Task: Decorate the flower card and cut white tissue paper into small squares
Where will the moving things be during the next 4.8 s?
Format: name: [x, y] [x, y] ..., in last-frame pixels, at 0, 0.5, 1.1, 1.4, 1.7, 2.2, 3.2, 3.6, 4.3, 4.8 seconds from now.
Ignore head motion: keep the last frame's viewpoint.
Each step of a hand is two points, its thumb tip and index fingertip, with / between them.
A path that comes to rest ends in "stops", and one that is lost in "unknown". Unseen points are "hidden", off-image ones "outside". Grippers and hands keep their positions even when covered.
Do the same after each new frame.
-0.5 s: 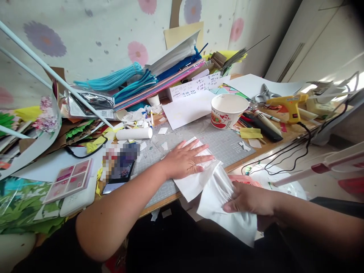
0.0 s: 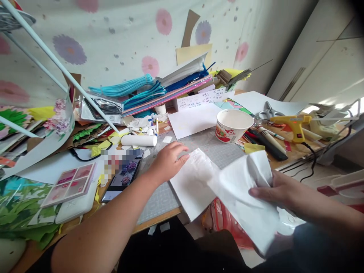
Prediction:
white tissue paper: [245, 197] [205, 174] [200, 178] [198, 181] [193, 179] [215, 122] [194, 181] [195, 180] [198, 153] [197, 164]
left hand: [192, 157]/[194, 153] [189, 161]/[186, 147] [182, 160]/[185, 147] [181, 162]/[187, 152] [182, 162]/[187, 155] unknown
right hand: [249, 196]/[248, 199] [213, 167]/[212, 166] [206, 191]/[209, 204] [219, 193]/[228, 198] [203, 206]/[189, 194] [235, 111]/[231, 117] [205, 162]/[206, 158] [204, 164]/[205, 158] [210, 158]/[209, 148] [210, 156]/[207, 157]

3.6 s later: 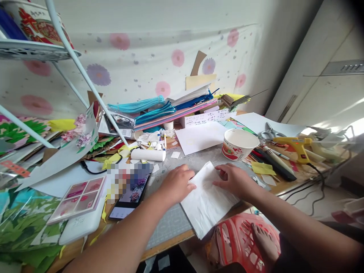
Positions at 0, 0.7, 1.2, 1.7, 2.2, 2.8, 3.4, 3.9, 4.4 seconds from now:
white tissue paper: [207, 199] [213, 170] [212, 181] [211, 173] [189, 149] [211, 165] [212, 179] [211, 174] [213, 189]
left hand: [194, 185]/[190, 184] [207, 177]/[204, 169] [198, 166]/[203, 167] [202, 170]/[202, 165] [184, 155]/[182, 151] [200, 169]/[201, 163] [201, 172]/[207, 166] [197, 166]/[202, 164] [198, 169]/[209, 169]
right hand: [215, 181]/[215, 175] [225, 175]/[222, 165] [225, 173]/[220, 174] [230, 166]/[220, 169] [243, 150]/[242, 146] [224, 165]/[218, 164] [225, 166]/[219, 169] [223, 163]/[219, 166] [226, 166]/[220, 161]

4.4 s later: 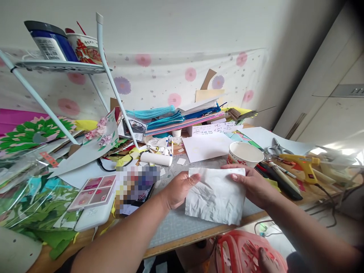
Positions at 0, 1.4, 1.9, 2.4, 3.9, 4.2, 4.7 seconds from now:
white tissue paper: [216, 196] [210, 188] [210, 185] [211, 189] [215, 183] [205, 171] [204, 170]
left hand: [204, 175]/[213, 177] [206, 180]/[203, 186] [206, 188]/[204, 189] [206, 180]/[205, 187] [201, 172]/[203, 174] [193, 166]/[195, 167] [190, 164]/[190, 169]
right hand: [229, 175]/[224, 171] [211, 171]/[206, 170] [206, 169]/[206, 174] [205, 167]/[205, 171] [237, 168]/[233, 170] [217, 175]/[214, 177] [215, 171]/[218, 181]

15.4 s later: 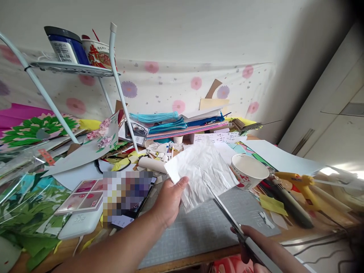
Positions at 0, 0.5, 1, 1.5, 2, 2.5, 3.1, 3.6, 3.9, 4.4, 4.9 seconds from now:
white tissue paper: [201, 173] [195, 167] [214, 193] [198, 184] [195, 183] [201, 196] [199, 197] [200, 199] [201, 212] [211, 232] [204, 217]
large silver scissors: [238, 229] [235, 212] [256, 213] stops
left hand: [188, 174]/[188, 169] [186, 172]/[185, 166] [199, 183]/[203, 184] [196, 187]/[202, 186] [201, 190]/[205, 188] [193, 183]/[204, 184] [197, 189]/[206, 187] [200, 192]/[210, 191] [203, 200]/[201, 213] [203, 193]/[203, 218] [207, 198]/[206, 211]
right hand: [246, 262]/[229, 229] [238, 215]/[236, 198] [228, 188]/[234, 194] [200, 196]/[206, 202] [197, 203]/[188, 199] [204, 190]/[205, 190] [203, 191]/[201, 189] [202, 201]/[207, 177] [221, 223]/[218, 219] [214, 214]/[218, 218] [206, 199]/[214, 202]

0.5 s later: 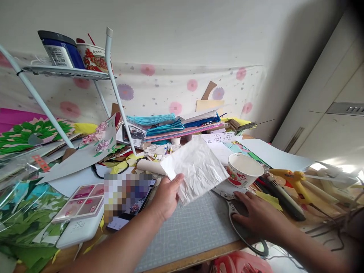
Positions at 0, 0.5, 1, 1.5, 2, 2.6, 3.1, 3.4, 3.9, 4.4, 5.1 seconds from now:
white tissue paper: [195, 168] [213, 193] [198, 184] [195, 184] [201, 196] [199, 197] [200, 199] [201, 212] [212, 231] [205, 217] [198, 198]
large silver scissors: [234, 211] [254, 210] stops
left hand: [186, 173]/[184, 167] [199, 183]/[203, 184] [196, 187]/[202, 187] [201, 191]/[205, 188] [193, 184]/[204, 184] [197, 190]/[206, 188] [200, 192]/[210, 190] [203, 200]/[202, 213] [203, 193]/[204, 217] [207, 198]/[206, 210] [204, 192]/[201, 188]
right hand: [237, 213]/[234, 197] [226, 187]/[233, 193] [200, 197]/[206, 202] [197, 203]/[188, 199] [203, 190]/[205, 190] [203, 191]/[200, 189] [202, 201]/[207, 178] [221, 221]/[219, 217] [215, 213]/[218, 216] [206, 198]/[214, 201] [202, 195]/[211, 201]

